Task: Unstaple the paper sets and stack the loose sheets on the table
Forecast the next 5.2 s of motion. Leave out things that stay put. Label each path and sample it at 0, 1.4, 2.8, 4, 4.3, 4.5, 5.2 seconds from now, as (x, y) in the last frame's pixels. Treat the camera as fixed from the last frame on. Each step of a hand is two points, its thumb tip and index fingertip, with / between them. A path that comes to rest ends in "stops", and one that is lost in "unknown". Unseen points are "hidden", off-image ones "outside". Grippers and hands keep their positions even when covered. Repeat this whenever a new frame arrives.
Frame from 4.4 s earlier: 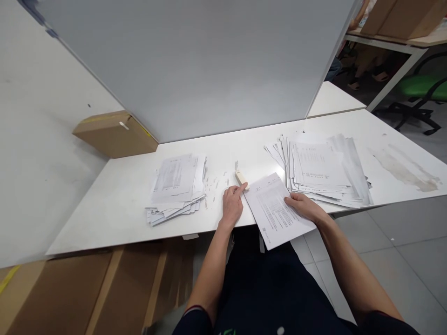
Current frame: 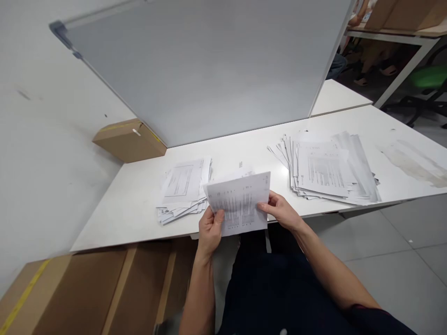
printed paper set: (239, 204) (244, 219) (281, 217) (314, 176) (321, 167) stops
left hand: (221, 212)/(222, 201) (236, 219)/(241, 207) (242, 194)/(244, 182) (242, 194)/(244, 181) (217, 200)/(215, 194) (199, 200)/(191, 195) (190, 199)/(190, 199)
right hand: (259, 204)/(254, 192) (272, 207)/(266, 213) (292, 212)/(286, 217) unknown

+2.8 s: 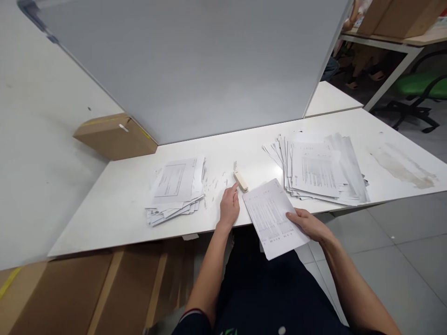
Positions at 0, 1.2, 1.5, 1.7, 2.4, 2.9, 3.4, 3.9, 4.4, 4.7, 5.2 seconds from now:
printed paper set: (275, 218) (308, 177) (316, 168) stops
paper set with printed tables: (175, 181) (175, 181) (175, 181) (175, 181) (182, 181) (222, 193) (230, 204) (229, 204) (229, 202) (234, 204) (233, 192)
left hand: (236, 194)/(238, 182) (236, 194)/(239, 181) (210, 201)/(209, 195) (192, 200)/(183, 195) (182, 200)/(182, 199) (223, 215)/(224, 216) (194, 201)/(187, 195) (182, 199)/(184, 197) (234, 223)/(238, 219) (239, 224)/(238, 216) (216, 206)/(215, 197)

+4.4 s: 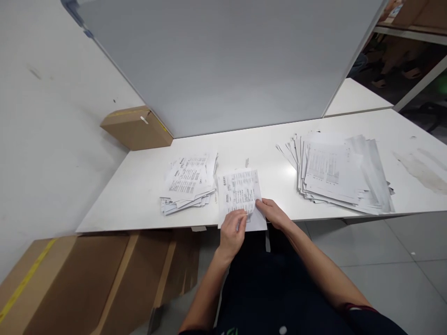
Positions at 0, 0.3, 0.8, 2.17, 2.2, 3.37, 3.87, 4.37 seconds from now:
paper set with printed tables: (241, 198) (245, 201) (246, 189) (258, 211) (258, 211) (284, 210) (289, 204) (304, 194)
left hand: (244, 219)/(249, 216) (249, 221)/(248, 213) (228, 201)/(228, 192) (241, 212)/(246, 205) (241, 211)/(246, 205) (245, 192)/(255, 180) (245, 192)/(254, 180) (203, 194)/(198, 188)
right hand: (256, 199)/(251, 207) (254, 205)/(250, 202) (265, 199)/(258, 190) (293, 202)/(280, 204) (292, 202)/(279, 204) (298, 204)/(305, 212) (306, 200)/(311, 208) unknown

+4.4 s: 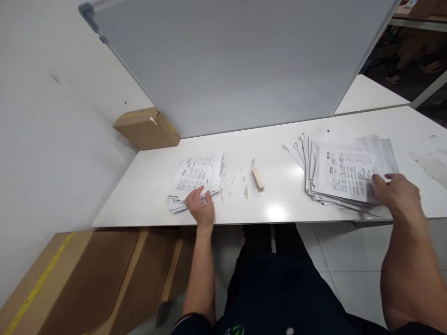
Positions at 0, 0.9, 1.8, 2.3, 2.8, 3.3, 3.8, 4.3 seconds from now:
paper set with printed tables: (312, 195) (347, 174) stops
paper set with nearly blank cover: (195, 174) (227, 182) (245, 197) (253, 205) (258, 188) (260, 190) (262, 194) (262, 198)
left hand: (210, 193)/(205, 186) (236, 211)/(239, 208) (206, 199)/(207, 197) (266, 233)/(269, 228) (237, 199)/(234, 188) (237, 195)/(239, 194) (236, 194)/(227, 184) (251, 203)/(246, 193)

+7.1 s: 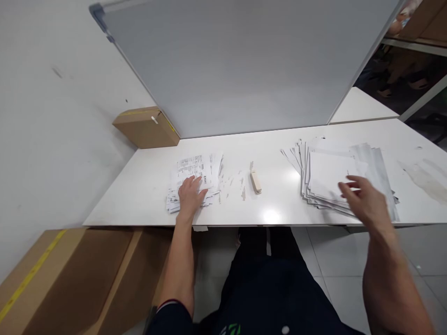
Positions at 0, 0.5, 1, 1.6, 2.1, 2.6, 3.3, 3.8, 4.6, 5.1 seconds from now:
paper set with blank back: (193, 173) (197, 174) (242, 197) (241, 202) (240, 206) (253, 214) (249, 208) (250, 197) (249, 194) (254, 203)
left hand: (205, 189)/(201, 178) (195, 183)/(197, 185) (247, 228)/(251, 219) (222, 217)/(224, 211) (220, 220)/(219, 210) (228, 235)/(225, 230) (229, 220)/(236, 205) (233, 201)/(233, 193) (229, 198)/(231, 192) (237, 208)/(228, 190)
right hand: (339, 184)/(344, 178) (276, 214)/(273, 210) (256, 201)/(251, 206) (258, 210)/(252, 207) (264, 209)/(259, 210) (263, 214)/(261, 216) (270, 228)/(266, 229) (266, 200)/(262, 195) (263, 201)/(259, 193) (289, 198)/(280, 203)

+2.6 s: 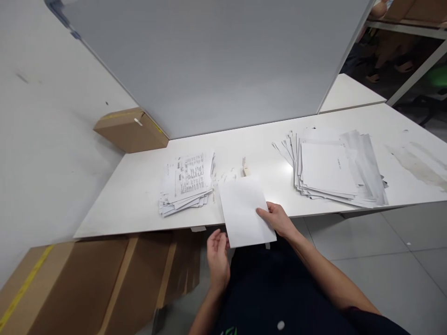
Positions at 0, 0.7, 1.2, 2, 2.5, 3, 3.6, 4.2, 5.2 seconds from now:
paper set with blank back: (247, 211) (241, 206) (241, 195) (241, 192) (246, 200) (244, 205) (275, 222) (282, 206) (331, 167)
left hand: (224, 233)/(221, 229) (222, 219)/(230, 203) (224, 200)/(224, 192) (221, 198)/(223, 191) (230, 207)/(219, 189) (234, 209)/(239, 203) (236, 205)/(238, 208) (243, 191)/(249, 180) (243, 193)/(245, 182)
right hand: (258, 209)/(256, 212) (263, 224)/(260, 225) (258, 196)/(255, 191) (257, 197)/(252, 190) (280, 192)/(273, 198) (277, 196)/(268, 198) (288, 209)/(292, 217) (295, 205)/(293, 211) (345, 173)/(346, 181)

